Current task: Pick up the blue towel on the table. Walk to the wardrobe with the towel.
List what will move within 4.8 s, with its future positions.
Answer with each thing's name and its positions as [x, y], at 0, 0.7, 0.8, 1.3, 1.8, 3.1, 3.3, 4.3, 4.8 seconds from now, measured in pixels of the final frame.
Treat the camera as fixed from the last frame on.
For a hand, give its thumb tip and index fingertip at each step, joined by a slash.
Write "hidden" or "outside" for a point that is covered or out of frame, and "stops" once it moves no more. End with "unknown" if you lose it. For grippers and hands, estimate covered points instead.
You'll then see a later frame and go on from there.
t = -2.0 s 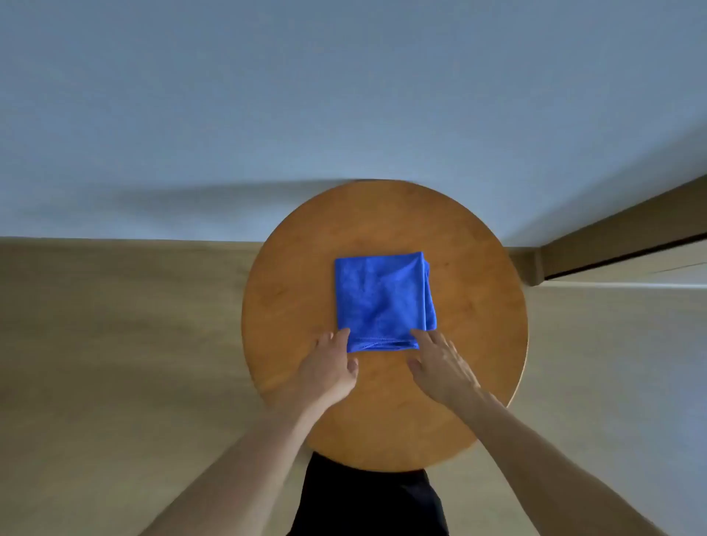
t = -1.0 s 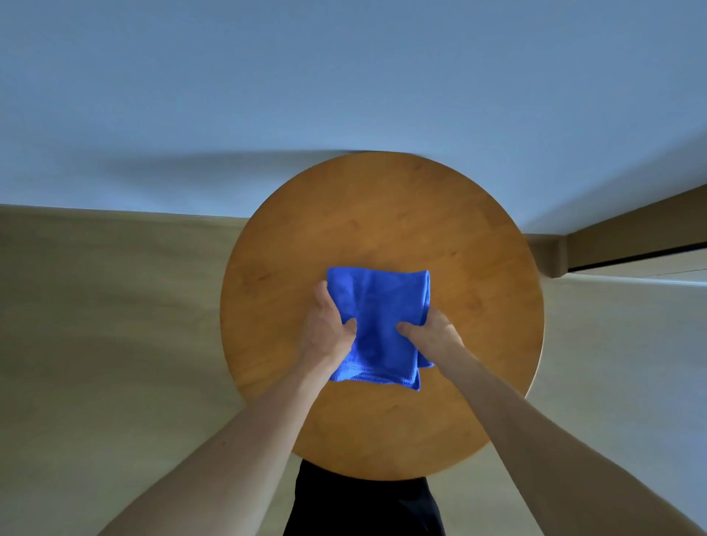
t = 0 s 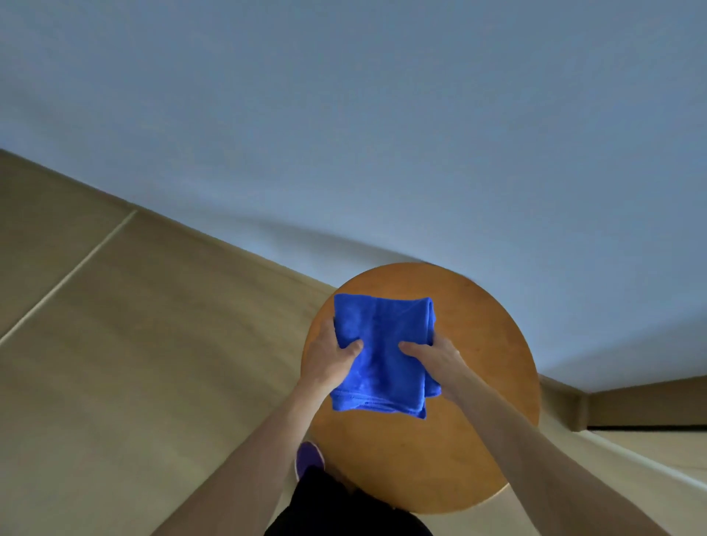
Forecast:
blue towel: [382, 354] [181, 371] [135, 377] outside outside outside outside outside outside
left hand: [360, 339]/[344, 317] [152, 360]/[139, 348] [106, 366]/[95, 356] outside outside outside outside outside outside
right hand: [400, 346]/[406, 335] [201, 349]/[208, 336] [155, 353]/[160, 341] outside outside outside outside outside outside

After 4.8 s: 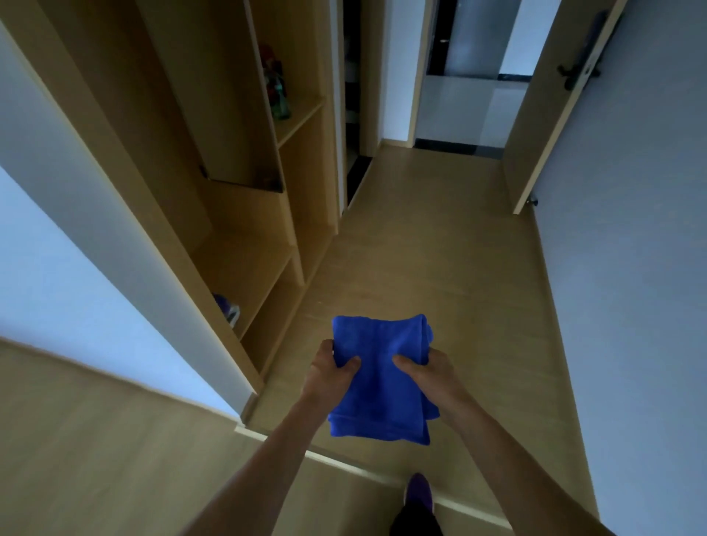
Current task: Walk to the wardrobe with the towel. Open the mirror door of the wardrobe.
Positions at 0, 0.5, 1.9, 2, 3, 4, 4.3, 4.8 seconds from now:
blue towel: [380, 378] [393, 283] [356, 168] [357, 162] [311, 135] [302, 127] [302, 117] [297, 110]
framed mirror door: [215, 91] [215, 91] [215, 91] [215, 91] [215, 91] [215, 91] [182, 0] outside
left hand: [356, 353]/[344, 346] [370, 273]/[357, 274] [342, 164]/[329, 168] [342, 160]/[330, 164] [296, 126]/[289, 133] [281, 116]/[271, 115] [274, 94]/[258, 87] [268, 78]/[253, 70]
right hand: [395, 354]/[394, 355] [402, 266]/[401, 268] [360, 154]/[359, 154] [360, 148]/[359, 151] [307, 117]/[307, 118] [279, 101]/[271, 102] [266, 91]/[252, 87] [261, 73]/[252, 70]

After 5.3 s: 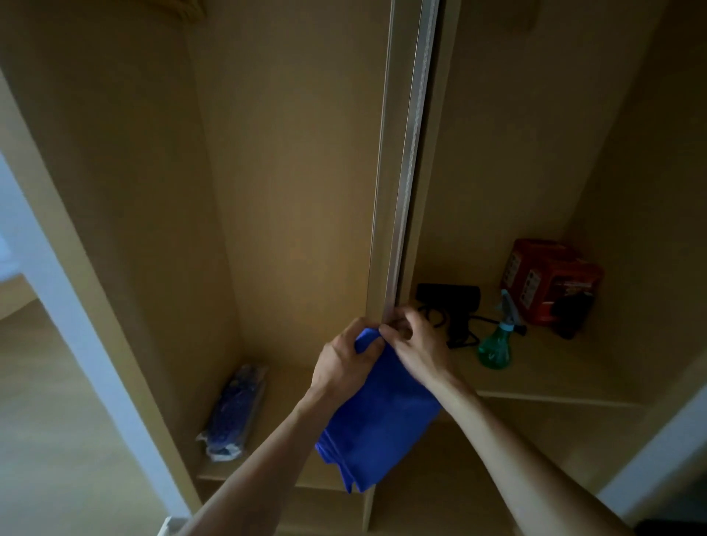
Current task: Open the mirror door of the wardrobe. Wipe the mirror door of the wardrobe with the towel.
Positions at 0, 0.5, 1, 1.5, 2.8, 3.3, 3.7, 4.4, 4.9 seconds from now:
blue towel: [378, 413] [408, 466] [443, 522] [485, 518] [496, 442] [495, 437] [478, 403] [386, 310] [348, 251]
framed mirror door: [398, 166] [401, 187] [407, 209] [407, 211] [378, 198] [392, 199] [418, 208] stops
left hand: [378, 333]/[382, 325] [400, 370]/[406, 361] [432, 407]/[438, 401] [471, 407]/[474, 392] [500, 357]/[491, 328] [501, 350]/[489, 322] [472, 304]/[470, 272] [352, 208]/[351, 176] [283, 158]/[272, 132]
right hand: [380, 322]/[384, 316] [400, 357]/[401, 352] [428, 393]/[426, 385] [472, 385]/[461, 366] [499, 347]/[488, 322] [506, 339]/[493, 342] [498, 329]/[480, 329] [434, 272]/[415, 252] [390, 209]/[381, 191]

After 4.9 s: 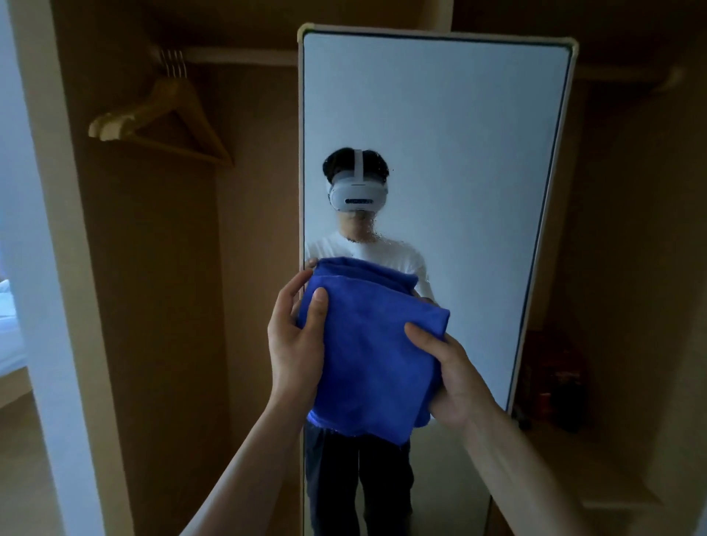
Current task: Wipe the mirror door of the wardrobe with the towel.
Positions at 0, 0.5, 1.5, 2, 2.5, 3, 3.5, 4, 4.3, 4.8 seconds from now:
blue towel: [370, 358] [355, 344] [422, 311] [436, 282] [416, 231] [387, 122] [349, 59] [336, 141] [363, 66] [350, 144]
left hand: [319, 287]/[309, 267] [306, 269]/[300, 247] [421, 275]/[405, 252] [435, 226]/[405, 213] [394, 177]/[380, 168] [328, 119]/[300, 83] [310, 132]/[301, 93] [310, 162]/[316, 151] [320, 158]/[299, 113] [337, 155]/[308, 112]
right hand: [404, 323]/[392, 306] [383, 312]/[377, 281] [428, 257]/[426, 236] [436, 218]/[420, 221] [406, 175]/[406, 168] [373, 94]/[372, 67] [334, 30]/[330, 8] [325, 141]/[320, 120] [349, 37]/[348, 10] [341, 128]/[338, 115]

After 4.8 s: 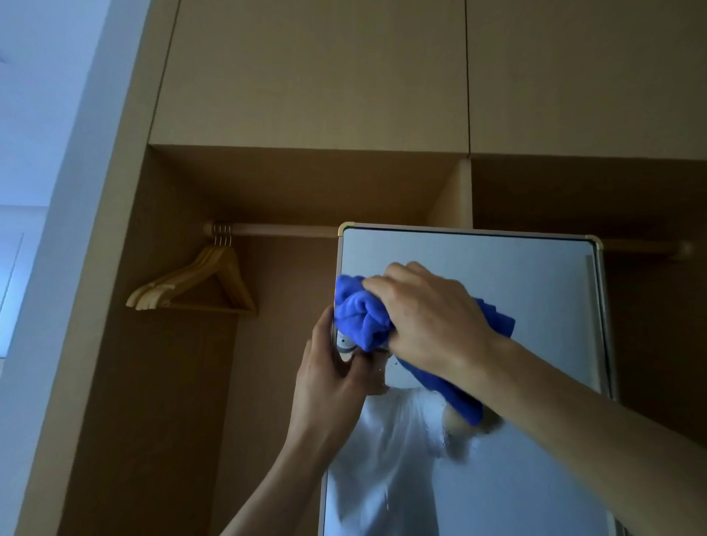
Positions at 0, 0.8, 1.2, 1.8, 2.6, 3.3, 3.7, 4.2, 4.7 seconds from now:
blue towel: [392, 332] [387, 313] [439, 276] [460, 342] [493, 283] [486, 295] [483, 352] [512, 291] [523, 349]
left hand: [378, 344]/[348, 297] [369, 355]/[345, 303] [378, 342]/[337, 302] [385, 339]/[330, 300] [387, 338]/[333, 303] [381, 339]/[334, 305] [379, 346]/[333, 311] [381, 348]/[332, 313] [382, 352]/[335, 320]
right hand: [381, 314]/[380, 305] [375, 293]/[373, 284] [423, 260]/[424, 238] [444, 321]/[445, 317] [489, 264]/[480, 236] [480, 276]/[473, 263] [478, 340]/[464, 327] [503, 274]/[499, 255] [523, 340]/[509, 325]

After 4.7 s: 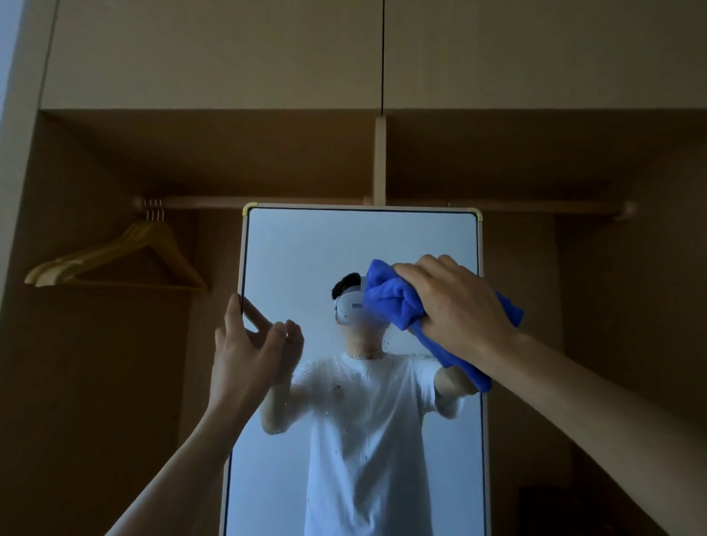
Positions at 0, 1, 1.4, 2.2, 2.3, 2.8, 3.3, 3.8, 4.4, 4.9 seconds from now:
blue towel: [418, 313] [470, 283] [467, 274] [383, 272] [367, 273] [277, 271] [306, 270] [446, 269] [385, 275] [274, 283]
left hand: [280, 321]/[235, 291] [280, 321]/[234, 292] [282, 299]/[236, 273] [273, 303]/[239, 271] [269, 304]/[237, 273] [242, 309]/[238, 277] [243, 310]/[232, 280] [250, 310]/[235, 281] [257, 309]/[236, 280] [223, 311]/[239, 291]
right hand: [418, 304]/[405, 289] [474, 255]/[474, 250] [474, 245]/[484, 238] [382, 236]/[401, 231] [367, 238]/[384, 230] [264, 237]/[281, 221] [306, 242]/[310, 226] [458, 243]/[457, 243] [388, 242]/[403, 234] [267, 259]/[275, 243]

